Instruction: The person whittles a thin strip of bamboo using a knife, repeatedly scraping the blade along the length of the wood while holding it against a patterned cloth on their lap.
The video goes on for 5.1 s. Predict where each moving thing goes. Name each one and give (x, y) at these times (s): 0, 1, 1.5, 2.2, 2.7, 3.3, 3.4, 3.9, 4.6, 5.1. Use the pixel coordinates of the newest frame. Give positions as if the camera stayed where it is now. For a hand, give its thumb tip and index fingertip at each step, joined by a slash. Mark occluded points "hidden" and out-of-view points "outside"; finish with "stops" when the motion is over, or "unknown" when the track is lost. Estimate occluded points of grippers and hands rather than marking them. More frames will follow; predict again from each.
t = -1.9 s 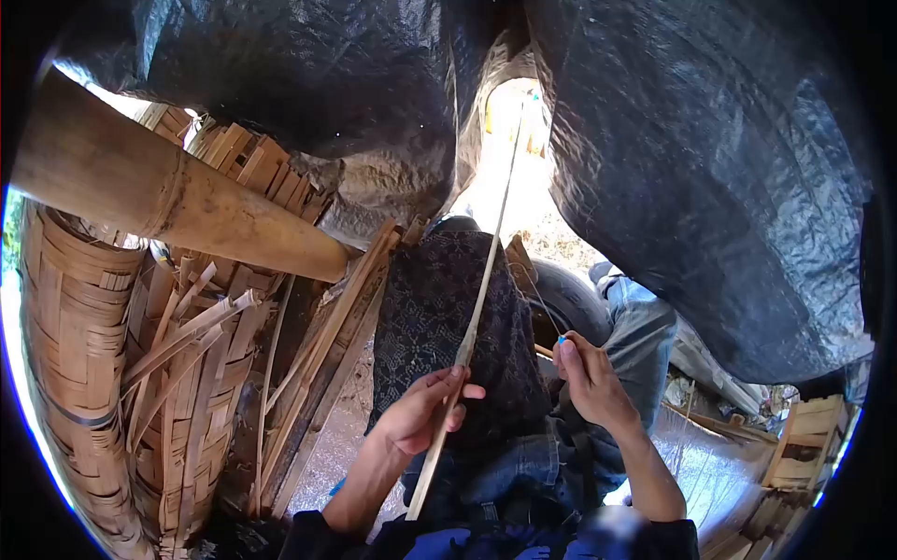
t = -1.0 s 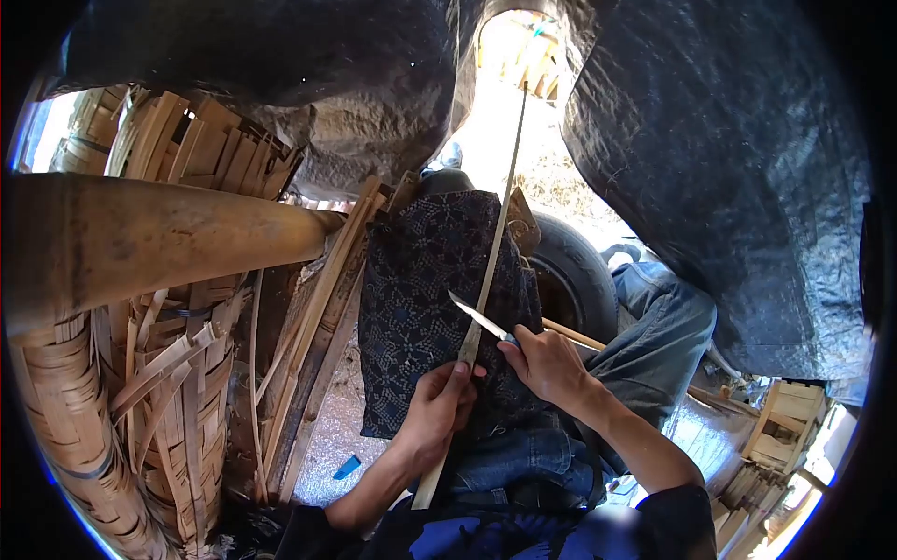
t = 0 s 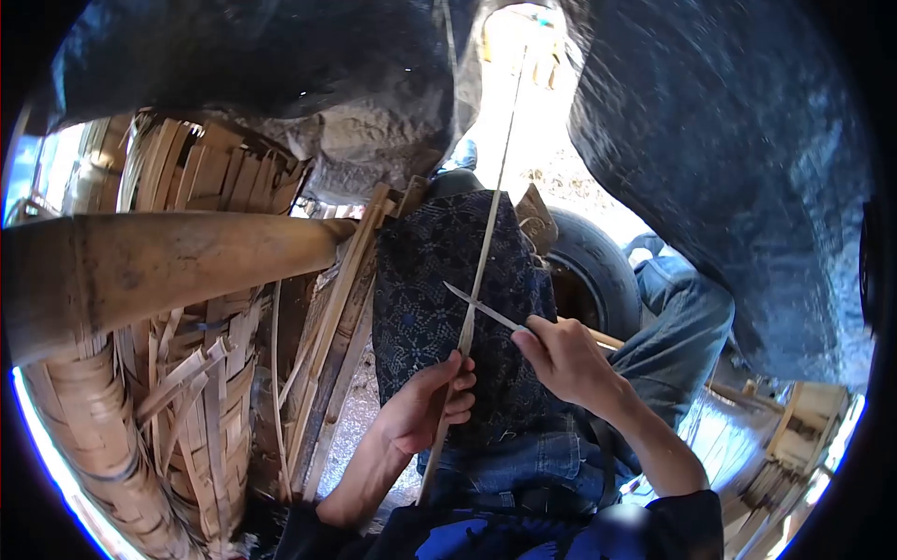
thin tapered bamboo strip: (478, 284) (467, 308) (469, 300) (478, 299) (472, 324) (473, 340) (472, 350) (479, 348) (480, 331) (470, 293)
small knife with blue handle: (499, 318) (476, 318) (482, 245) (501, 338) (483, 338) (490, 270) (495, 246) (516, 278) (539, 285) (491, 320)
left hand: (451, 352)/(474, 368) (454, 372)/(467, 380) (453, 373)/(464, 379) (441, 373)/(457, 411) (445, 390)/(454, 423) (442, 417)/(440, 449) (437, 430)/(437, 462) (445, 426)/(465, 454) (445, 421)/(462, 447) (445, 352)/(459, 382)
right hand: (520, 330)/(539, 345) (490, 335)/(517, 346) (493, 266)/(509, 285) (521, 355)/(534, 355) (492, 356)/(518, 365) (503, 293)/(517, 301) (508, 266)/(519, 281) (532, 295)/(548, 316) (548, 296)/(555, 316) (508, 337)/(529, 348)

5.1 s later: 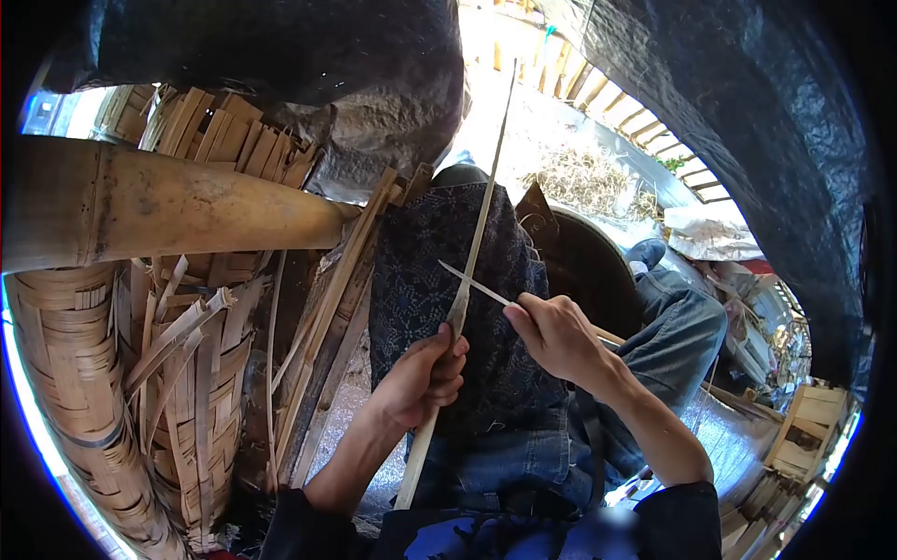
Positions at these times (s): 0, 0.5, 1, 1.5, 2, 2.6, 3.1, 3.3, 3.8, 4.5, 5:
thin tapered bamboo strip: (471, 263) (474, 269) (474, 265) (479, 268) (477, 289) (478, 293) (472, 321) (471, 316) (477, 277) (469, 282) (479, 288)
small knife with blue handle: (491, 293) (482, 298) (477, 285) (490, 281) (505, 223) (497, 283) (503, 235) (534, 180) (508, 257) (493, 269) (499, 228)
left hand: (444, 323)/(457, 354) (451, 329)/(466, 356) (453, 330)/(466, 358) (454, 331)/(468, 358) (448, 360)/(458, 390) (452, 359)/(464, 390) (444, 399)/(452, 430) (436, 409)/(444, 440) (450, 343)/(458, 373) (444, 354)/(455, 385) (447, 367)/(457, 398)
right hand: (508, 309)/(529, 324) (493, 314)/(525, 332) (489, 297)/(518, 314) (501, 295)/(529, 319) (516, 235)/(528, 263) (505, 295)/(535, 315) (513, 246)/(536, 276) (539, 190)/(541, 219) (529, 269)/(545, 290) (504, 282)/(530, 297) (516, 244)/(528, 273)

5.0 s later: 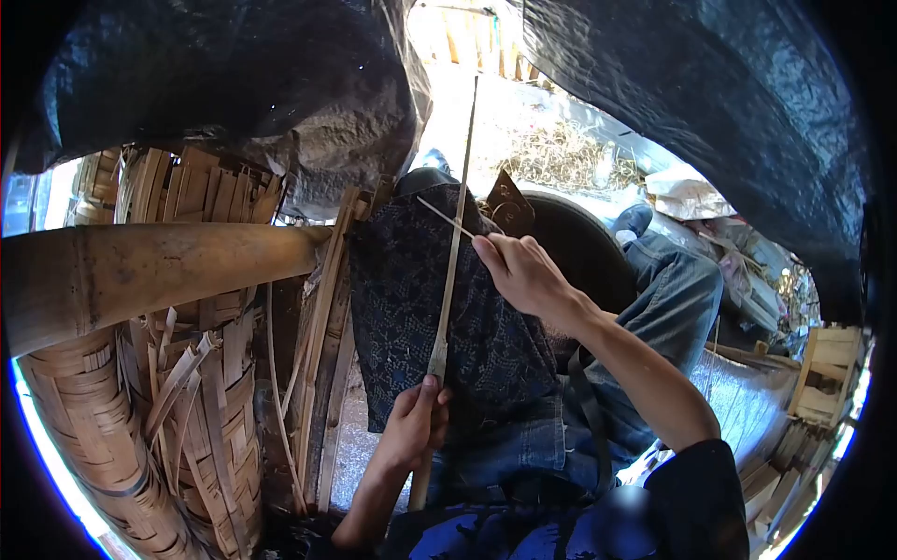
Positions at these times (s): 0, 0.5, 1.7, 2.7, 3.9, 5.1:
thin tapered bamboo strip: (448, 291) (440, 310) (430, 302) (448, 312) (411, 351) (444, 305)
small knife with blue handle: (460, 228) (456, 248) (472, 234) (474, 235) (547, 148) (482, 192)
left hand: (429, 373)/(444, 402) (427, 392)/(438, 421) (419, 387)/(432, 413) (437, 398)/(446, 417) (395, 447)/(407, 475) (421, 381)/(425, 408)
right hand: (478, 242)/(498, 267) (469, 257)/(499, 281) (494, 248)/(512, 276) (476, 247)/(501, 262) (552, 155)/(541, 178) (493, 195)/(510, 224)

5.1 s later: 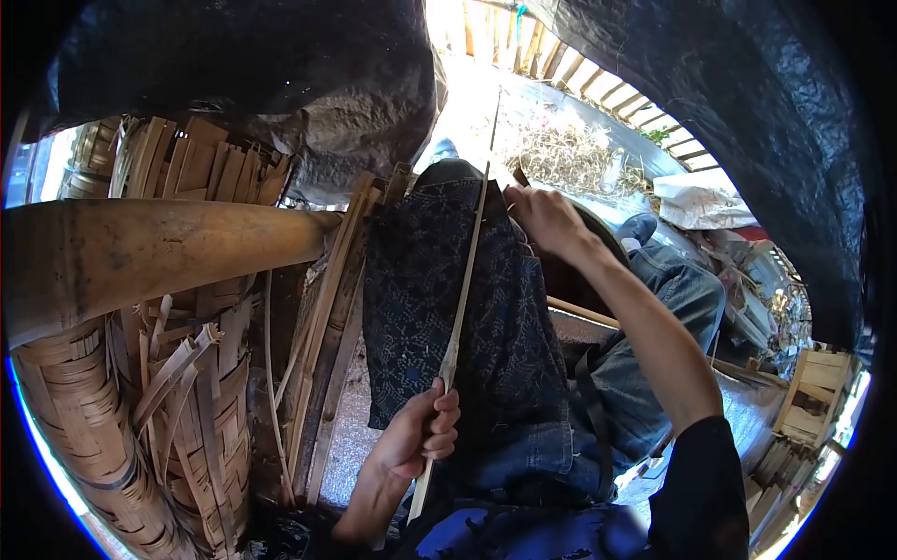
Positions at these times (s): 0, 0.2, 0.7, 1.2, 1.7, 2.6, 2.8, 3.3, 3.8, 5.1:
thin tapered bamboo strip: (462, 304) (459, 295) (471, 297) (469, 309) (471, 331) (457, 283) (466, 279) (458, 265) (472, 266) (482, 253)
small knife with blue handle: (502, 189) (535, 175) (498, 252) (504, 260) (511, 240) (483, 282) (476, 247) (533, 165) (486, 297) (485, 284)
left hand: (434, 381)/(438, 410) (433, 379)/(444, 406) (455, 384)/(464, 410) (439, 396)/(464, 412) (447, 416)/(461, 431) (447, 365)/(457, 376) (451, 367)/(461, 378) (436, 363)/(451, 374) (441, 347)/(468, 376) (449, 347)/(464, 382)
right hand: (513, 193)/(527, 224) (537, 178)/(545, 211) (509, 266)/(538, 287) (517, 273)/(541, 300) (522, 265)/(545, 289) (499, 295)/(529, 312) (490, 262)/(519, 287) (538, 168)/(550, 213) (510, 316)/(527, 323) (508, 303)/(521, 306)

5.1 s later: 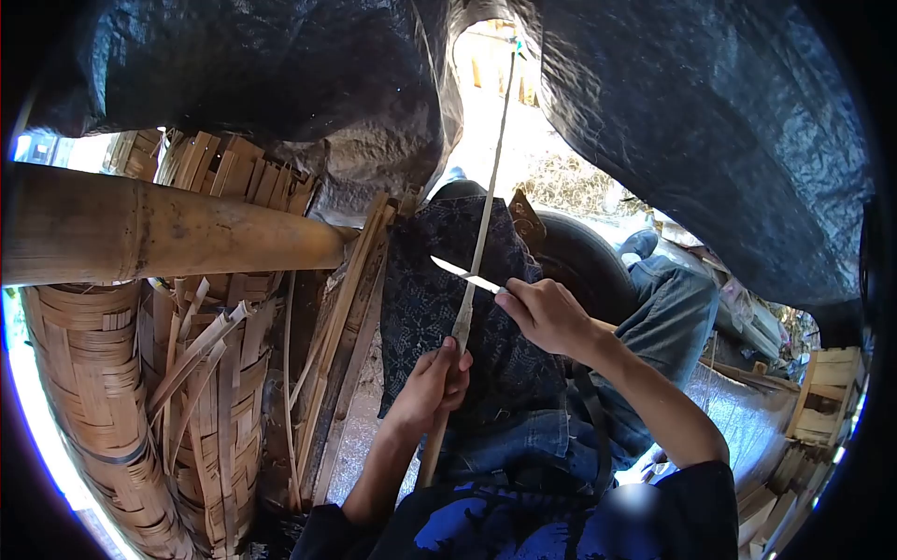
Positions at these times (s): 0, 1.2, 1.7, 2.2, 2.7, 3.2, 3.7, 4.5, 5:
thin tapered bamboo strip: (478, 255) (456, 279) (454, 281) (453, 287) (455, 330) (471, 344) (473, 348) (471, 289) (468, 292)
small knife with blue handle: (481, 281) (465, 296) (468, 266) (466, 223) (498, 168) (518, 182) (568, 167) (479, 302) (475, 276)
left hand: (449, 335)/(463, 367) (432, 345)/(434, 368) (430, 349)/(427, 370) (429, 361)/(421, 381) (425, 422)/(417, 444) (422, 446)/(424, 458) (420, 453)/(422, 474) (444, 345)/(453, 373) (445, 347)/(452, 377)
right hand: (499, 295)/(513, 302) (479, 312)/(509, 315) (479, 278)/(512, 292) (482, 242)/(505, 248) (495, 185)/(520, 189) (524, 187)/(536, 200) (570, 175)/(574, 180) (490, 316)/(516, 320) (489, 292)/(514, 302)

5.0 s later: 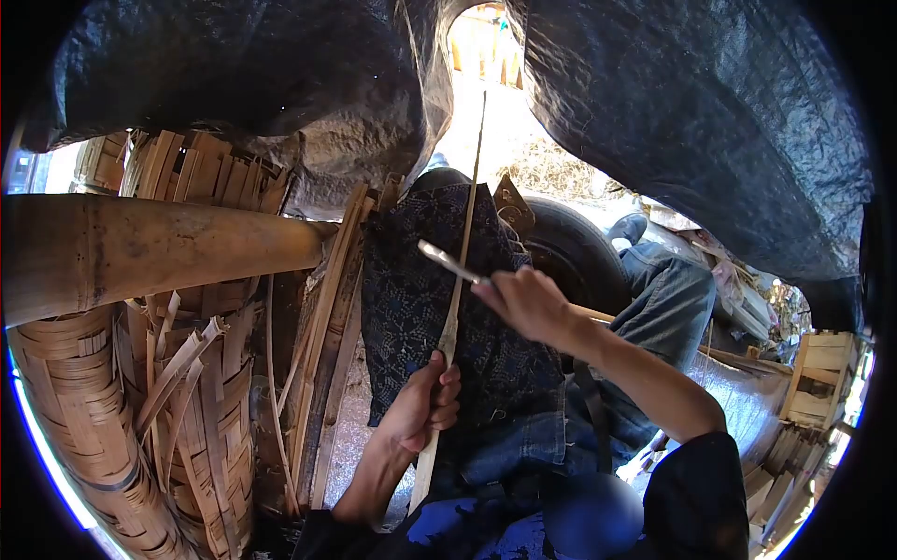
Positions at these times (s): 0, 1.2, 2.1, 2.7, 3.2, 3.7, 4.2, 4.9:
thin tapered bamboo strip: (457, 290) (451, 304) (456, 301) (451, 307) (452, 312) (453, 317) (460, 317) (460, 328)
small knife with blue handle: (462, 272) (464, 308) (473, 251) (469, 292) (465, 256) (469, 223) (476, 269) (473, 237)
left hand: (434, 351)/(444, 382) (430, 365)/(426, 394) stops
right hand: (479, 289)/(506, 297) (476, 323)/(514, 338) (484, 263)/(515, 288) (481, 302)/(515, 326) (475, 271)/(509, 294) (483, 240)/(513, 262) (494, 282)/(527, 312) (483, 250)/(518, 282)

